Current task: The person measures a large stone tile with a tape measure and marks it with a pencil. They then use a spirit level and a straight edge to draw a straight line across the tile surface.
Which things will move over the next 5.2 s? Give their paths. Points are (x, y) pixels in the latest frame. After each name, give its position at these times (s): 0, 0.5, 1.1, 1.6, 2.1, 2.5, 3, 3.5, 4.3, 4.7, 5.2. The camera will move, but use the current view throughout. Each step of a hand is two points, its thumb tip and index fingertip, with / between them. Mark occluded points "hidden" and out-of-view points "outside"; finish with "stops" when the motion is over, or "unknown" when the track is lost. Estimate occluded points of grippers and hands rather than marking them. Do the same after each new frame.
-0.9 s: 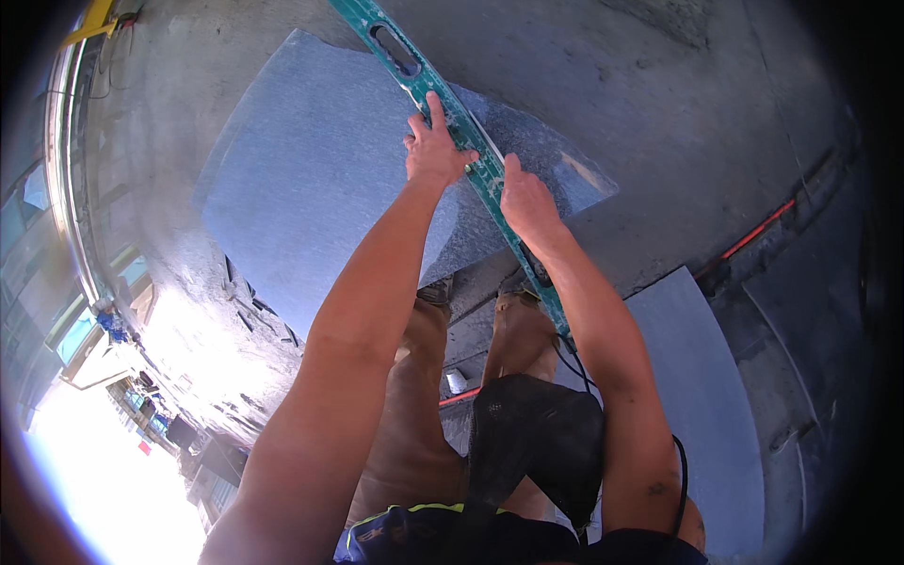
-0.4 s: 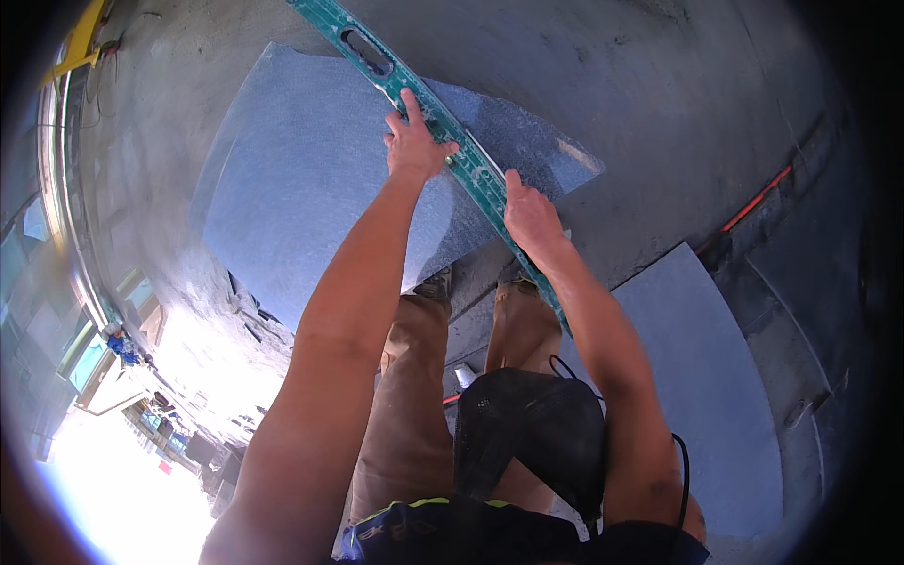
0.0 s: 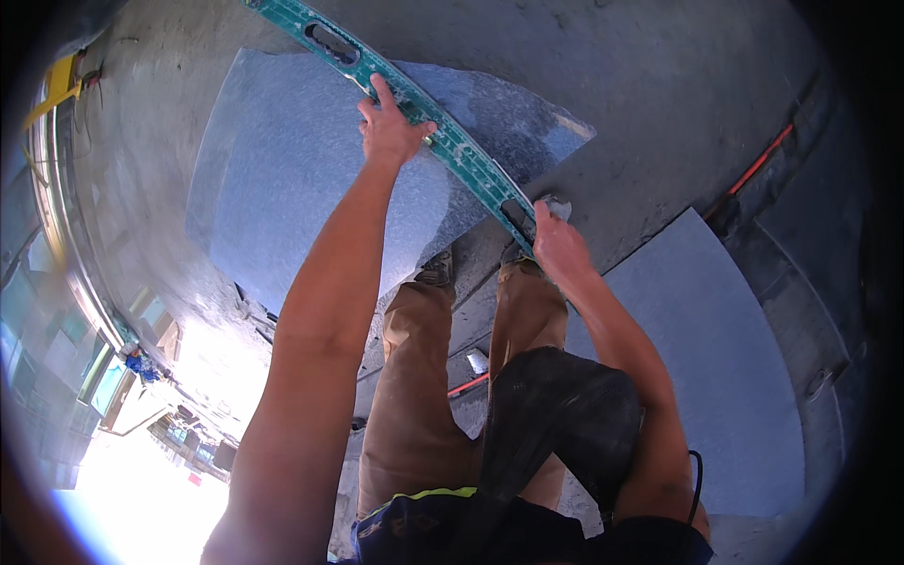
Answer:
thin metal straight edge: (523, 195) (540, 215) (530, 206) (532, 207) (536, 213) (516, 187) (494, 162) (459, 124) (412, 80) (435, 96) (531, 203)
right hand: (541, 227)/(541, 217) (554, 244)/(553, 235) (549, 237)/(548, 227) (550, 238)/(549, 227) (551, 243)/(551, 236) (531, 220)/(532, 211) (521, 198)/(521, 192) (485, 160)/(487, 152) (436, 115)/(440, 105) (466, 129)/(464, 120) (557, 238)/(557, 230)

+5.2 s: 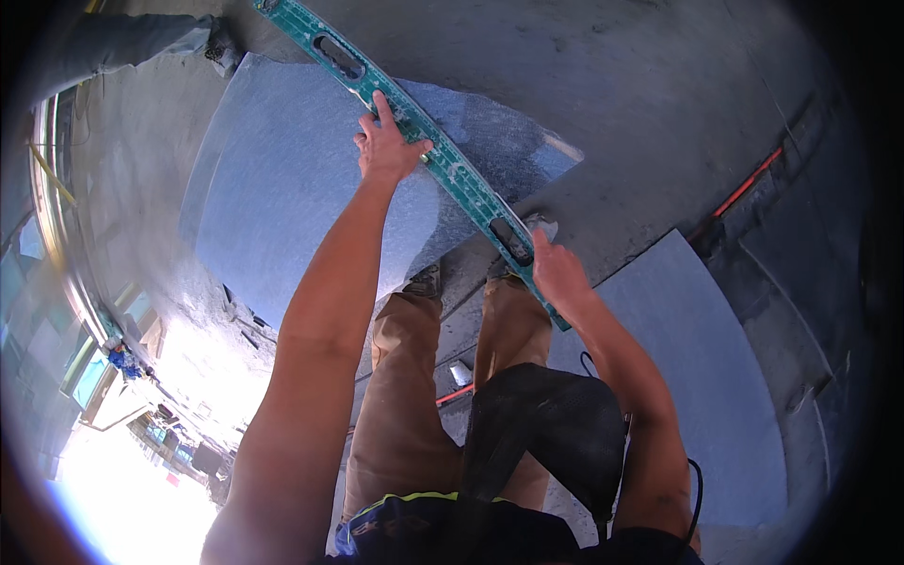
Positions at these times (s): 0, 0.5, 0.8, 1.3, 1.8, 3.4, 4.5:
teal spirit level: (434, 147) (435, 150) (436, 163) (396, 235) (357, 358) outside (749, 463)
thin metal straight edge: (520, 222) (568, 263) (560, 273) (536, 310) (587, 382) hidden (758, 504)
left hand: (428, 147)/(375, 94) (430, 136)/(372, 92) (426, 127)/(365, 102) (376, 200)/(321, 186) (322, 320)/(276, 322) (329, 394)/(307, 350) (322, 423)/(309, 406)
right hand: (543, 256)/(543, 248) (573, 297)/(584, 284) (556, 311)/(578, 291) (538, 353)/(553, 326) (584, 413)/(597, 387) unknown

